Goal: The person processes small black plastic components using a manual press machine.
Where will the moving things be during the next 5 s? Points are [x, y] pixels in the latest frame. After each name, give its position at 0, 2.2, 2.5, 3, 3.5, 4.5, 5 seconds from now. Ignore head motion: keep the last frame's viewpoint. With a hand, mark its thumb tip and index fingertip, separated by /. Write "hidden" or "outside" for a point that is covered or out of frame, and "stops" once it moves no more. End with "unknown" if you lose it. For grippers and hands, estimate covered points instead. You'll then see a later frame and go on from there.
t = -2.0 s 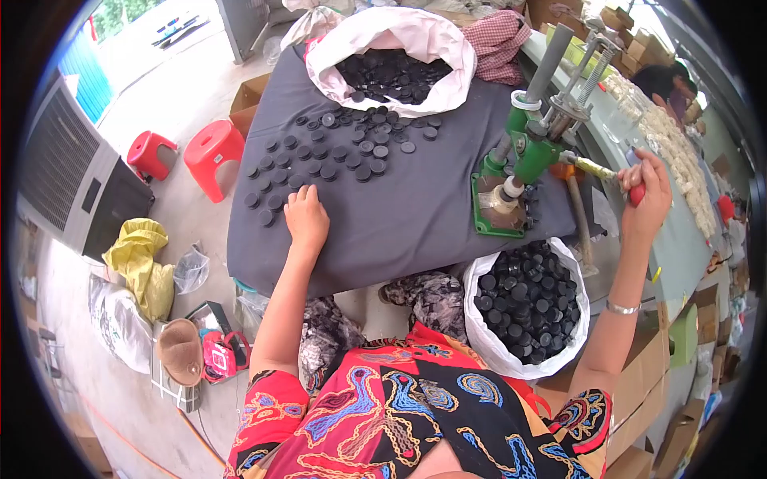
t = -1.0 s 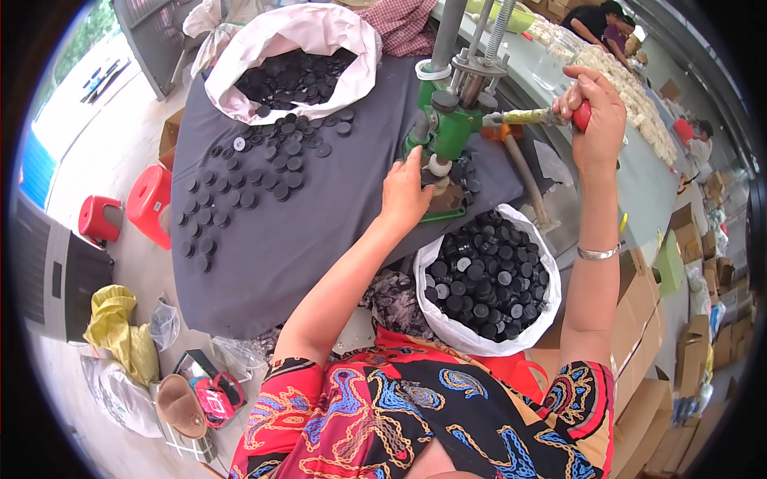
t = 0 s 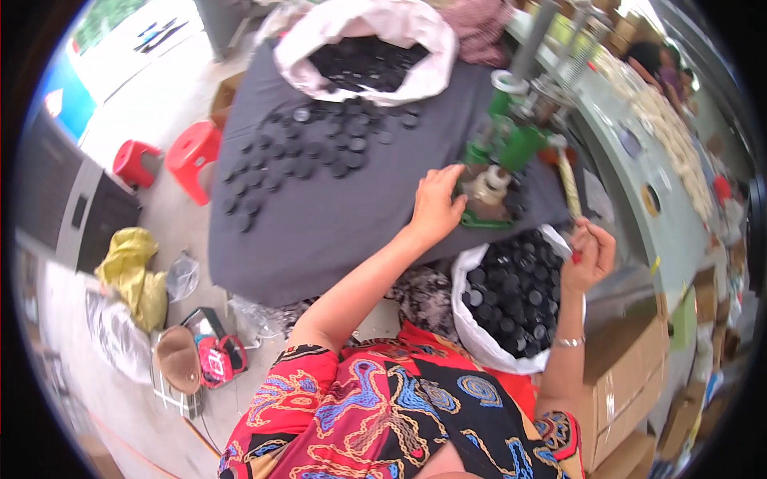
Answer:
press lever with red knob: [570, 198] [595, 150] [599, 153] [601, 151] [567, 195] [596, 150] [598, 149]
black plastic cap: hidden [457, 186] [484, 184] [494, 187] hidden hidden hidden
black plastic cap: [244, 223] [244, 223] [244, 223] [244, 223] [244, 223] [283, 211] [483, 185]
left hand: [459, 196]/[458, 165] [452, 197]/[448, 160] [481, 195]/[477, 156] [492, 191]/[483, 151] [462, 199]/[455, 160] [296, 218]/[273, 190] [480, 196]/[477, 158]
right hand: [591, 236]/[589, 227] [642, 127]/[630, 116] [644, 130]/[630, 118] [644, 126]/[631, 115] [588, 237]/[586, 229] [643, 128]/[631, 117] [640, 122]/[628, 111]

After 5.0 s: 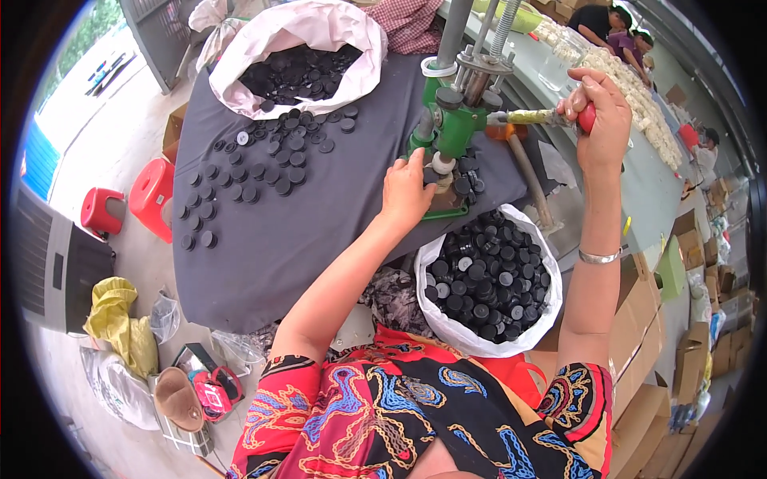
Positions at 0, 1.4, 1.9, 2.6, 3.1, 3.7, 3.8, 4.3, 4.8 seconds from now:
press lever with red knob: [542, 117] [539, 124] [541, 112] [544, 119] [519, 169] [535, 127] [543, 123] [544, 116] [542, 116]
black plastic cap: [209, 239] [208, 240] [342, 192] [436, 174] hidden hidden hidden hidden hidden
black plastic cap: [188, 242] [188, 242] [188, 242] [188, 242] [188, 242] [190, 241] [192, 237] [353, 199] [436, 178]
left hand: [431, 187]/[421, 149] [218, 238]/[201, 228] [354, 203]/[335, 163] [444, 182]/[421, 138] [422, 188]/[403, 146] [199, 240]/[181, 232] [201, 240]/[183, 231] [364, 212]/[345, 173] [438, 184]/[422, 141]
right hand: [585, 80]/[570, 71] [589, 95]/[576, 88] [586, 69]/[569, 60] [589, 84]/[573, 75] [548, 206]/[541, 201] [593, 107]/[580, 99] [595, 92]/[580, 85] [590, 74]/[574, 67] [590, 77]/[573, 68]

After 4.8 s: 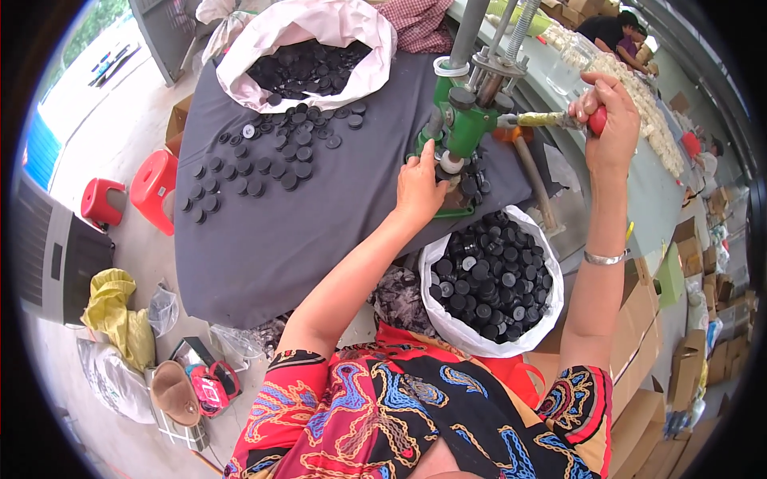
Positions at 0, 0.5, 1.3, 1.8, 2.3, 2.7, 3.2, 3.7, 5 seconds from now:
press lever with red knob: [551, 120] [547, 133] [545, 127] [550, 120] [552, 118] [549, 116] [550, 125] [528, 172] [548, 117]
black plastic cap: [198, 216] [198, 216] [196, 214] [200, 213] [288, 184] [436, 176] [446, 175] hidden hidden
black plastic cap: [210, 205] [210, 205] [210, 205] [210, 205] [210, 205] [210, 205] [210, 205] [210, 205] [426, 184]
left hand: [444, 183]/[429, 140] [453, 179]/[429, 137] [204, 220]/[185, 208] [207, 218]/[189, 203] [299, 194]/[274, 164] [437, 186]/[427, 146] [453, 180]/[431, 138] [423, 188]/[410, 146] [425, 196]/[420, 152]
right hand: [599, 83]/[583, 74] [598, 115]/[583, 105] [599, 104]/[586, 96] [599, 81]/[585, 75] [598, 78]/[583, 68] [596, 76]/[579, 68] [600, 97]/[585, 88] [554, 211]/[552, 204] [595, 76]/[580, 67]

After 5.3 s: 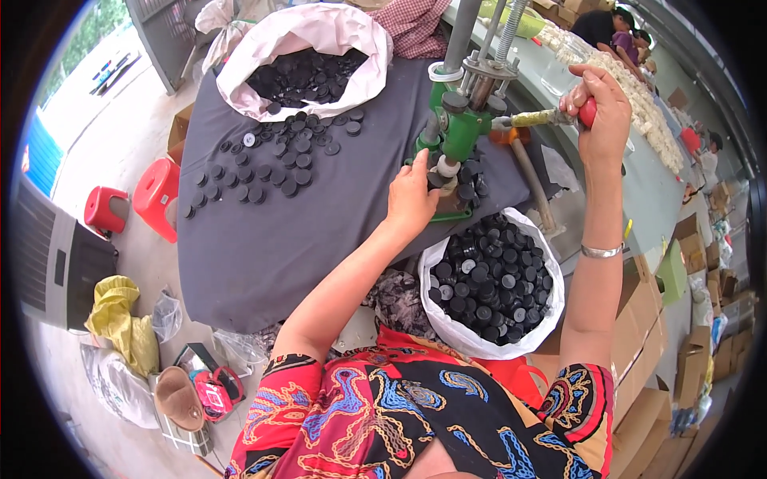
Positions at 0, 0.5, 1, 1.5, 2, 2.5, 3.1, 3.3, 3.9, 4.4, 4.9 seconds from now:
press lever with red knob: [543, 117] [542, 121] [536, 155] [541, 164] [545, 118] [544, 119] [543, 117] [544, 118] [523, 173] [542, 121] [534, 90]
black plastic cap: [188, 212] [188, 212] [188, 212] [188, 212] [190, 209] [337, 196] [438, 176] [443, 177] hidden hidden hidden
left hand: [434, 193]/[423, 150] [445, 186]/[427, 145] [448, 185]/[426, 144] [264, 184]/[252, 167] [198, 209]/[178, 199] [353, 205]/[336, 163] [438, 186]/[426, 144] [446, 184]/[429, 141] [419, 156]/[422, 141] [433, 129]/[437, 147] [390, 172]/[389, 167]
right hand: [587, 74]/[572, 66] [589, 84]/[574, 76] [584, 165]/[573, 157] [582, 181]/[573, 172] [593, 75]/[579, 70] [590, 74]/[576, 69] [588, 74]/[572, 67] [588, 76]/[572, 69] [548, 206]/[543, 201] [581, 81]/[564, 81] [564, 20]/[546, 24]

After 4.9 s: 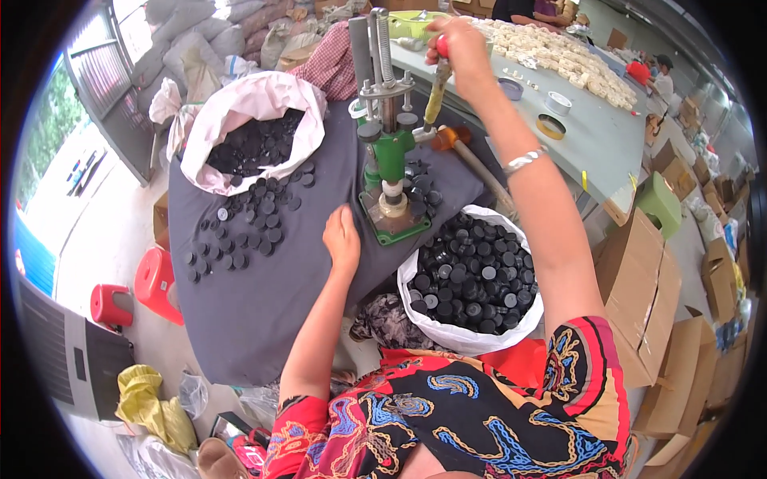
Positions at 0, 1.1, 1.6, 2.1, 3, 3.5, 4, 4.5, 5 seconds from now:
bunch of black plastic caps: [421, 189] [423, 206] [414, 202] [416, 201] [424, 201] [432, 219] hidden hidden hidden
left hand: [345, 210]/[345, 206] [354, 224]/[353, 222] stops
right hand: [439, 18]/[427, 30] [403, 184]/[406, 183] [423, 196]/[424, 195] [391, 180]/[385, 180] [409, 186]/[404, 182] [433, 228]/[433, 220] [427, 170]/[430, 169] [455, 229]/[458, 223] [473, 303]/[465, 288]

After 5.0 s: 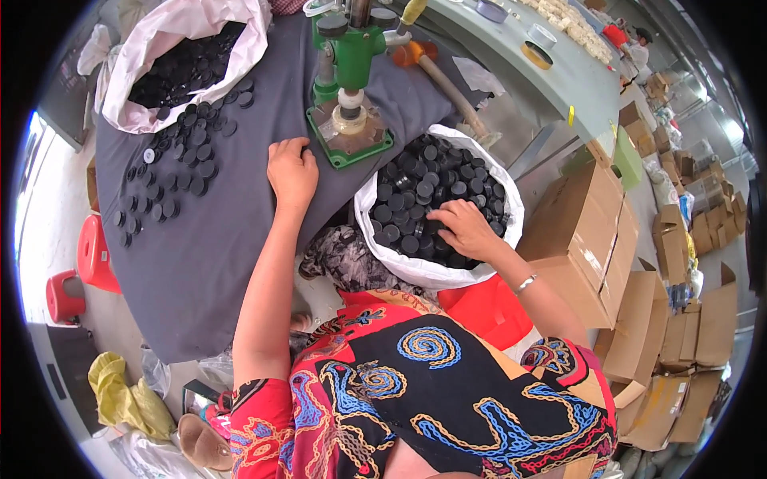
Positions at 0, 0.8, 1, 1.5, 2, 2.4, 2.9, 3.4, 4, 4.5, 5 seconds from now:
press lever with red knob: [415, 10] [415, 10] [415, 10] outside outside outside outside [433, 85] [433, 7] stops
black plastic cap: [198, 187] [198, 187] [198, 187] [203, 183] [273, 148] [336, 124] [349, 116] [382, 99] stops
black plastic cap: [207, 170] [207, 170] [207, 170] [207, 170] [207, 170] [207, 170] [207, 170] [207, 170] [225, 170] [305, 134] [348, 116]
left hand: [304, 151]/[306, 143] [325, 182]/[324, 168] [291, 183]/[290, 168] [215, 187]/[199, 179] [280, 157]/[262, 132] [338, 135]/[322, 103] [353, 125]/[332, 92] [340, 130]/[315, 96] [229, 175]/[221, 161] [310, 144]/[293, 118] [353, 126]/[329, 91]
right hand: [440, 235]/[432, 218] outside outside outside outside outside outside [486, 113]/[473, 100] outside outside outside

